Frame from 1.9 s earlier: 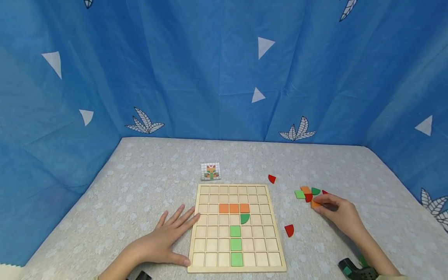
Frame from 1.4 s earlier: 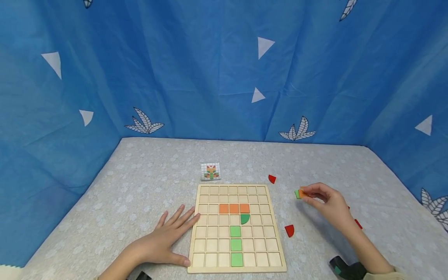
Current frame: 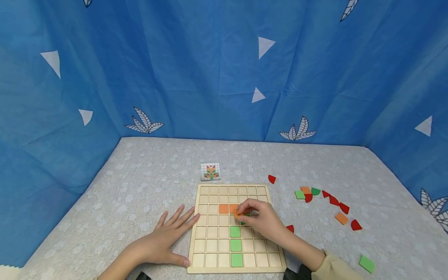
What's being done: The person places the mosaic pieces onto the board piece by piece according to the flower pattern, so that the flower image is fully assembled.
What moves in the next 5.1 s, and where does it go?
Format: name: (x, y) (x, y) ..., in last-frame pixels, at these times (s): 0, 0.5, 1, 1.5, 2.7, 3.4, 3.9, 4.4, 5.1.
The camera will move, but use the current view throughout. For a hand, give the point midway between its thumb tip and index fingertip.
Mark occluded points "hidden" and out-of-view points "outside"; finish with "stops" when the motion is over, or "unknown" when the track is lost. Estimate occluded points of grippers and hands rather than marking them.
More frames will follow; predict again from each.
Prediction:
right hand: (237, 220) (233, 223) (232, 223) (232, 223) (285, 188) (310, 188) (310, 195) (306, 198) (305, 196)

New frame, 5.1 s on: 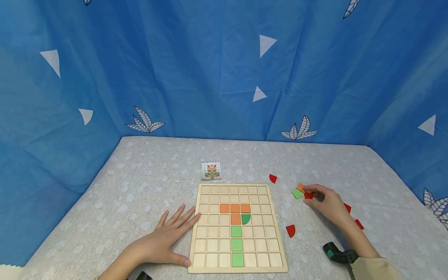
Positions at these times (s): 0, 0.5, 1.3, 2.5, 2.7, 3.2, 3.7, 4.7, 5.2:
red quarter-circle tile: (309, 195) (309, 194) (309, 189) (277, 183) (270, 186) (262, 195) (245, 192) (224, 197) (224, 198)
right hand: (306, 195) (306, 194) (308, 190) (276, 184) (270, 187) (260, 189) (244, 188) (223, 195) (221, 196)

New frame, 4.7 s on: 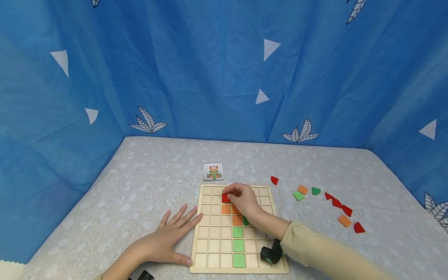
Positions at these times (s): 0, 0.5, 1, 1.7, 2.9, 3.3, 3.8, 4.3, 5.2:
right hand: (225, 196) (223, 197) (223, 195) (262, 174) (275, 180) stops

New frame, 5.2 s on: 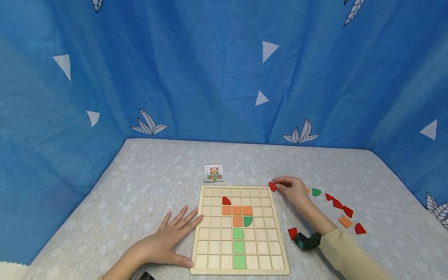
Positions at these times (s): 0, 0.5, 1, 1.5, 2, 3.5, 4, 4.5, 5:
red quarter-circle tile: (272, 186) (269, 188) (253, 197) (251, 195) (247, 200) stops
right hand: (276, 184) (272, 185) (256, 196) (254, 194) (249, 198) stops

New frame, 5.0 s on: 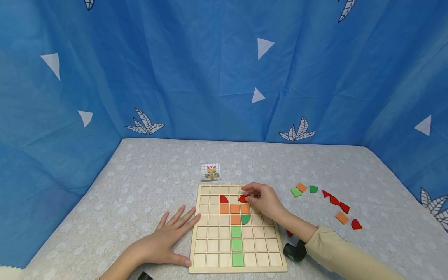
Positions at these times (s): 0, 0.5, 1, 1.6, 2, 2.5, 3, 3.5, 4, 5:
red quarter-circle tile: (289, 233) (289, 233) (289, 233) (289, 233) (289, 233) (289, 233) (292, 231) (287, 220) (281, 212) (250, 227)
right hand: (244, 196) (242, 199) (243, 197) (253, 191) (277, 202) (288, 233) (288, 234) (287, 222) (279, 212) (250, 226)

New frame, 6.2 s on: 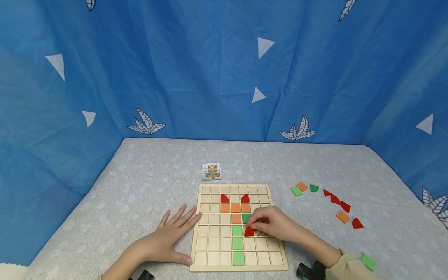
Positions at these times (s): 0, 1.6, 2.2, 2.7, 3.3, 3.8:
small red triangular tile: (326, 192) (326, 192) (326, 191) (327, 191) (329, 184) (308, 175)
right hand: (248, 230) (328, 187) (329, 192) (327, 195) (329, 187) (309, 177)

